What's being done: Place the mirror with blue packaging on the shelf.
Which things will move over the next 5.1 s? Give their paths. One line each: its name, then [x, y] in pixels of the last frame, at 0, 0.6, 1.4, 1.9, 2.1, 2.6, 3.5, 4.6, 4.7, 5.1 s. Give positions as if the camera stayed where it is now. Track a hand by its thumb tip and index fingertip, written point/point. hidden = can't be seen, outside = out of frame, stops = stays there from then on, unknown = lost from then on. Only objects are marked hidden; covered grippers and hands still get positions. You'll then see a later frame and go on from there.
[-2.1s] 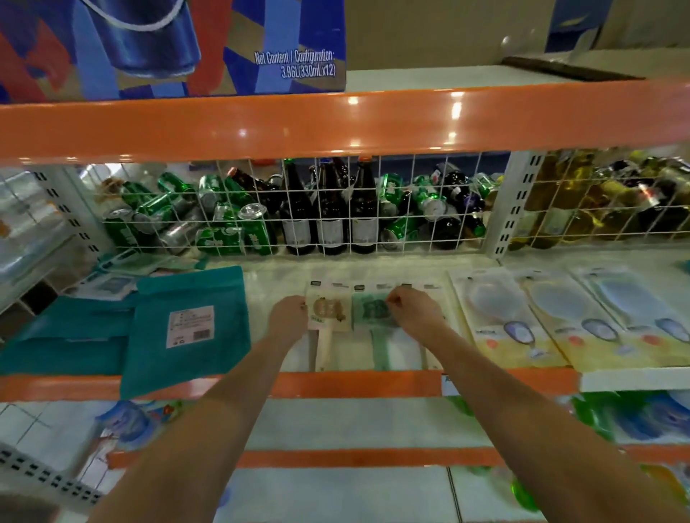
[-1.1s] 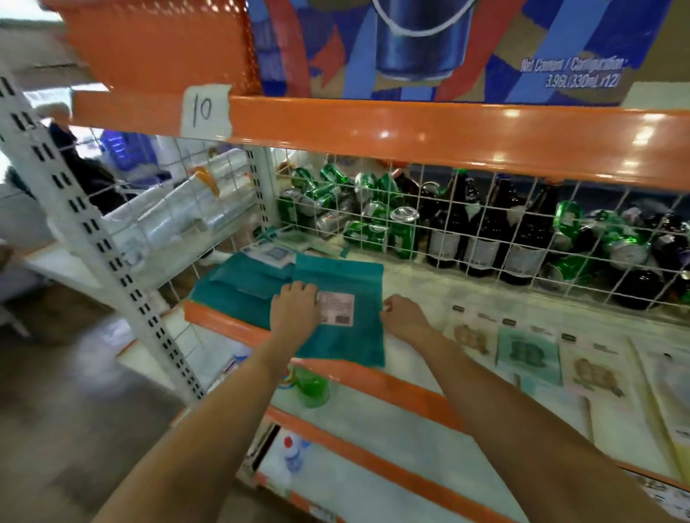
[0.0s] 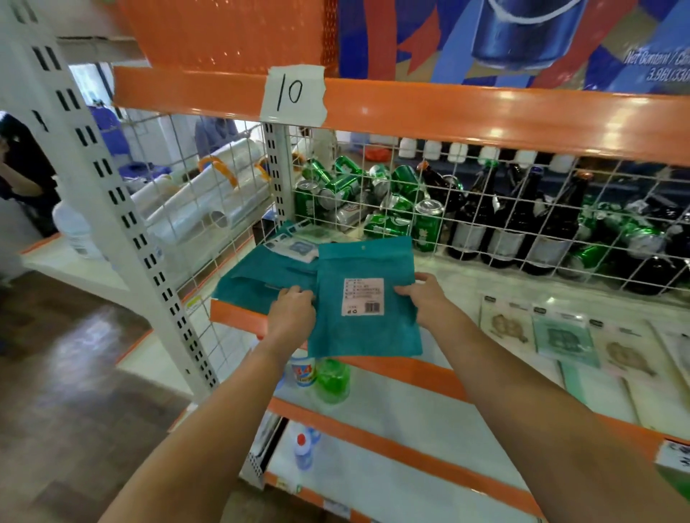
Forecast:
teal pouch with orange cartoon mirror: [364, 299] [456, 313] outside hidden hidden hidden hidden hidden hidden hidden
left hand: [304, 300]/[309, 296] [383, 297]/[385, 291] outside outside outside outside unknown
right hand: [392, 292]/[406, 278] [493, 314]/[495, 308] outside unknown

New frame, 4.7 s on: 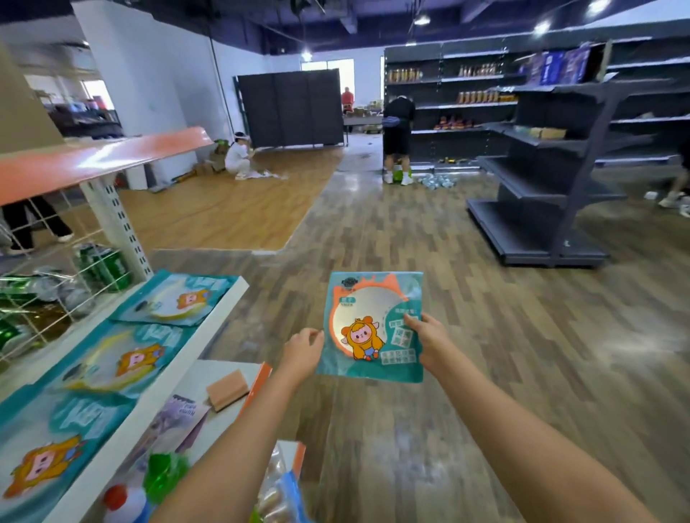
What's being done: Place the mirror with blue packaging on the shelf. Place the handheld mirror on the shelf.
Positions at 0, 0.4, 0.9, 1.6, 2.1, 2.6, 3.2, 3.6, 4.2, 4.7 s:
teal pouch with orange cartoon mirror: [372, 327] [357, 300] [327, 250] [229, 256] [189, 284] [189, 289] [193, 283] [203, 276] hidden hidden
left hand: [321, 330]/[318, 333] [313, 300]/[311, 303] [301, 254]/[296, 260] [197, 275]/[199, 276] [161, 309]/[157, 314] [163, 310]/[160, 324] [133, 311]/[107, 323] [96, 383]/[64, 408] outside unknown
right hand: [400, 319]/[398, 320] [379, 293]/[378, 294] [347, 241]/[345, 241] [257, 241]/[254, 247] [221, 250]/[217, 259] [207, 262]/[206, 272] [169, 268]/[165, 274] [117, 340]/[95, 345] outside unknown

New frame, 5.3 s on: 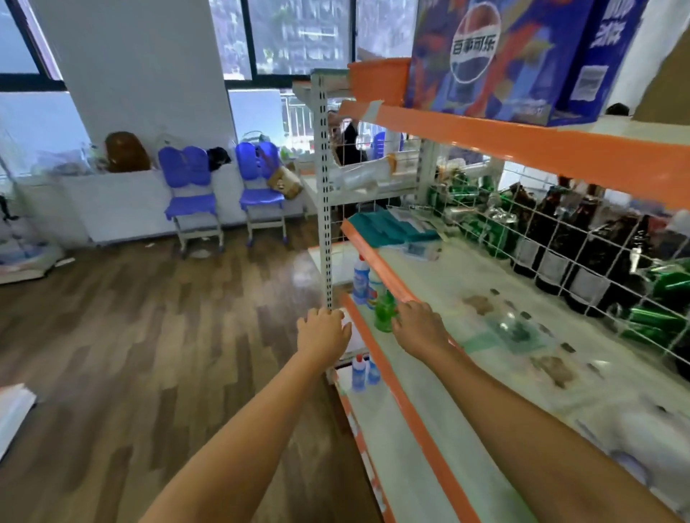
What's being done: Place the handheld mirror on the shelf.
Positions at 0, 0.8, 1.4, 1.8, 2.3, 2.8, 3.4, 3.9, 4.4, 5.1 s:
green handheld mirror: hidden [435, 227] [435, 227] [428, 224] [417, 222] [428, 237] [420, 288] [449, 287] [516, 321] [519, 330]
left hand: [349, 320]/[340, 317] [377, 239]/[374, 241] [389, 225]/[389, 224] [387, 219]/[388, 222] [378, 216]/[380, 221] [382, 236]/[386, 241] [379, 264]/[385, 273] [423, 272]/[430, 278] [484, 298]/[493, 303] [498, 305]/[495, 318]
right hand: [394, 314]/[398, 309] [416, 238]/[423, 238] [431, 226]/[439, 227] [421, 223]/[426, 224] [407, 219]/[404, 219] [390, 247]/[401, 243] [373, 301]/[387, 298] [404, 301]/[411, 298] [519, 360]/[518, 357] [526, 356]/[533, 358]

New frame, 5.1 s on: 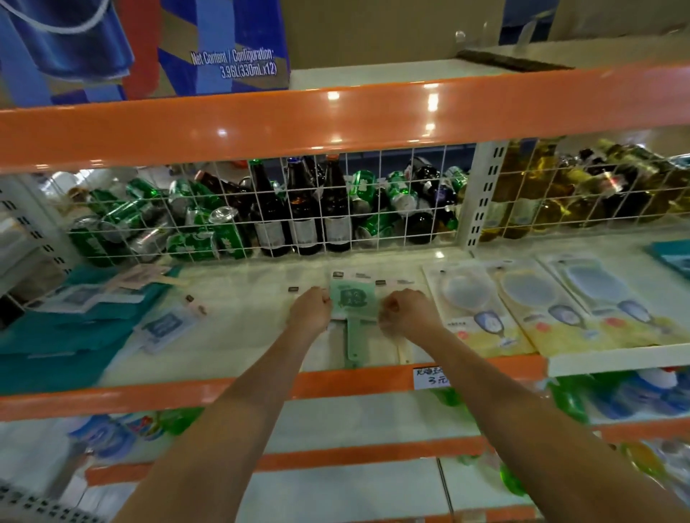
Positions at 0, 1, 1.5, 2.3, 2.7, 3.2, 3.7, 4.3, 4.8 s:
blue handheld mirror: [164, 327] [164, 327] [164, 327] [163, 325] [182, 321] [271, 338] [362, 388] [301, 312] [300, 299]
left hand: [325, 298]/[329, 310] [280, 300]/[275, 293] [146, 322]/[142, 316] [129, 324]/[127, 322] [133, 315]/[132, 320] [227, 309]/[230, 311] [339, 362]/[338, 379] [281, 306]/[286, 303] [283, 298]/[288, 300]
right hand: [387, 316]/[386, 312] [348, 289]/[344, 276] [213, 305]/[217, 295] [190, 311]/[191, 311] [207, 302]/[212, 297] [297, 315]/[297, 301] [387, 364]/[380, 359] [368, 309]/[366, 310] [367, 292]/[365, 289]

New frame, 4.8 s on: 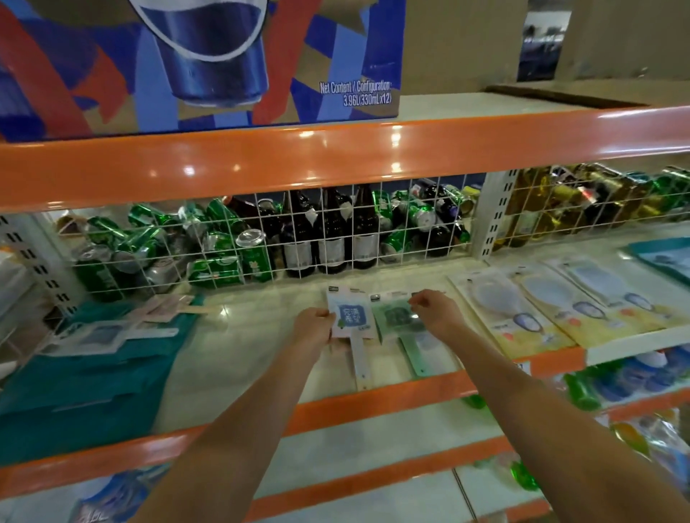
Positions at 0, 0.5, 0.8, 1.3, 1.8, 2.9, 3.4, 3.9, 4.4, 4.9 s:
beige handheld mirror: [162, 308] [162, 308] [162, 308] [162, 308] [162, 308] [167, 307] [226, 304] [310, 371] [327, 416] [308, 415]
left hand: [333, 316]/[334, 318] [331, 321]/[327, 328] [330, 333]/[324, 334] [331, 333]/[324, 333] [261, 330]/[247, 327] [158, 327]/[156, 326] [211, 337]/[212, 337] [285, 400]/[291, 400] [311, 439]/[313, 429] [303, 431]/[315, 436]
right hand: [416, 304]/[410, 301] [406, 308]/[400, 310] [401, 313]/[396, 315] [385, 334]/[381, 332] [318, 315]/[311, 308] [204, 318]/[200, 320] [258, 337]/[255, 331] [344, 435]/[354, 430] [361, 494]/[364, 467] [343, 506]/[329, 494]

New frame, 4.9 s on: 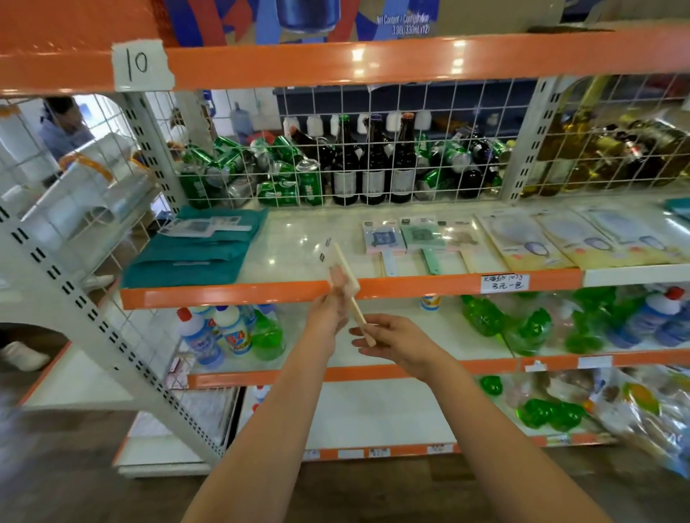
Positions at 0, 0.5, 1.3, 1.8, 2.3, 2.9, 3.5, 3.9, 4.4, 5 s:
beige handheld mirror: [345, 274] [392, 271] [475, 227] [460, 230] [465, 234] [463, 235] [462, 238] [462, 238] [462, 238] hidden
left hand: [340, 284]/[348, 291] [379, 281]/[382, 282] [465, 230]/[465, 232] [453, 231]/[453, 232] [455, 232]/[448, 237] [450, 239]/[445, 240] [453, 233]/[442, 235] [376, 232]/[365, 234] [258, 242]/[248, 241] [226, 244]/[219, 242]
right hand: [363, 326]/[355, 320] [418, 312]/[405, 314] [518, 232]/[507, 237] [509, 227]/[500, 231] [498, 235]/[488, 236] [493, 234]/[485, 240] [492, 228]/[483, 229] [413, 225]/[405, 222] [296, 231]/[291, 232] [233, 227]/[236, 228]

